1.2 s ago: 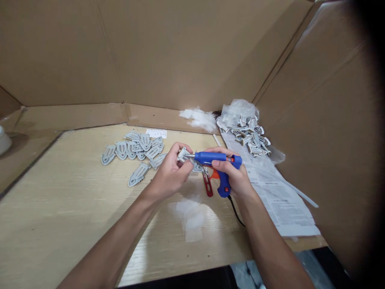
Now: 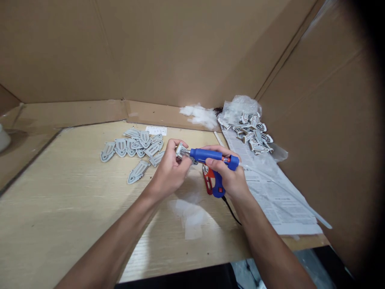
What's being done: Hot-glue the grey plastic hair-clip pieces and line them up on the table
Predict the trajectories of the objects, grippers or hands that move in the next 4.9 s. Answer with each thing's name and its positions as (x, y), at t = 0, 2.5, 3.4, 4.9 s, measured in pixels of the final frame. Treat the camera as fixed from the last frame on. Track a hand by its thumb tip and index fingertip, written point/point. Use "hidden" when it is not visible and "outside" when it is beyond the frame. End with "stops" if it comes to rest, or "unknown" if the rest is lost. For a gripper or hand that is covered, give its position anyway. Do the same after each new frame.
blue hot glue gun: (215, 160) (284, 141) (222, 148) (220, 151)
grey plastic hair clip: hidden (251, 131) (194, 152) (194, 154)
left hand: (189, 157)/(185, 147) (256, 136)/(249, 133) (209, 158)/(188, 138) (208, 163)/(195, 147)
right hand: (204, 161)/(202, 153) (281, 137)/(290, 130) (211, 148)/(213, 134) (205, 151)/(211, 135)

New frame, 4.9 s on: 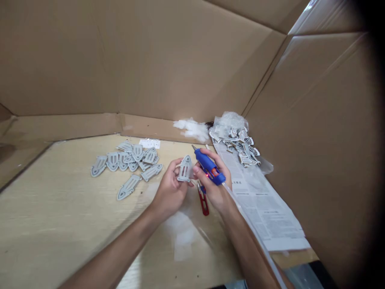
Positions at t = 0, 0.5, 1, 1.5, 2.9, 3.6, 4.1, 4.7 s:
blue hot glue gun: (209, 166) (207, 168) (204, 170) (204, 170) (205, 175) (203, 173) (195, 179) (212, 169)
grey plastic hair clip: (185, 169) (187, 169) (186, 169) (184, 170) (176, 164) (177, 165) (176, 163) (178, 162)
left hand: (198, 178)/(187, 161) (201, 176)/(189, 161) (196, 179)/(189, 162) (193, 174)/(185, 163) (183, 166)/(175, 158) (184, 167)/(177, 160) (186, 164)/(174, 158) (186, 162)/(173, 159)
right hand: (195, 167)/(201, 151) (192, 170)/(199, 153) (191, 171)/(196, 154) (191, 170)/(197, 154) (199, 169)/(192, 162) (196, 170)/(191, 162) (187, 179)/(183, 165) (207, 163)/(205, 154)

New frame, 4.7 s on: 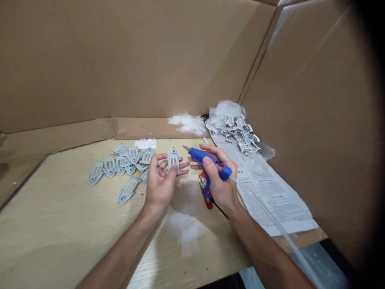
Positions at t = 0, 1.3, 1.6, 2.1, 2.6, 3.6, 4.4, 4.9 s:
grey plastic hair clip: (173, 160) (181, 163) (178, 168) (176, 167) (177, 167) (177, 167) (178, 167) (178, 164)
left hand: (181, 159)/(168, 157) (185, 162)/(184, 153) (178, 160)/(185, 156) (175, 161)/(183, 154) stops
right hand: (202, 157)/(200, 148) (209, 151)/(200, 152) (210, 155)/(197, 156) (209, 158)/(199, 156) (210, 158)/(198, 157) (209, 157)/(198, 156) (206, 157)/(198, 158) (203, 159)/(196, 159)

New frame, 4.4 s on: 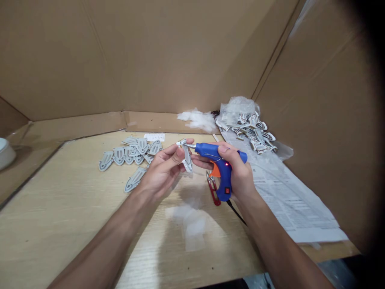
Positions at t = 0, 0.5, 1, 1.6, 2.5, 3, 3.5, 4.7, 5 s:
blue hot glue gun: (220, 156) (217, 158) (219, 156) (220, 150) (178, 175) (240, 137) (272, 138) (223, 145) (216, 148)
grey plastic hair clip: (186, 155) (186, 152) (186, 152) (133, 145) hidden hidden hidden hidden hidden
left hand: (187, 147)/(192, 142) (188, 147)/(191, 143) (187, 144)/(192, 143) (143, 141)/(137, 143) (109, 119)/(121, 122) (204, 115)/(202, 118) unknown
right hand: (216, 146)/(208, 148) (213, 148)/(206, 148) (218, 144)/(206, 146) (206, 152)/(215, 143) (166, 190)/(174, 165) (217, 140)/(226, 130) (264, 126)/(269, 129) (206, 150)/(210, 137) (202, 154)/(203, 144)

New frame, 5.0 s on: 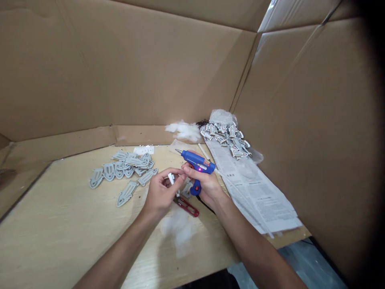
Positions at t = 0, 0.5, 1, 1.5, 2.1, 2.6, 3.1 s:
blue hot glue gun: (198, 162) (199, 163) (198, 164) (195, 167) (194, 168) (195, 171) (194, 171)
grey plastic hair clip: (173, 182) (175, 178) (180, 174) (178, 171) (175, 171) (166, 168) (166, 169)
left hand: (188, 175)/(185, 175) (184, 182)/(180, 166) (182, 175)/(185, 166) (181, 179)/(181, 162) (183, 176)/(178, 164) (178, 168)/(169, 161) (175, 169)/(169, 163)

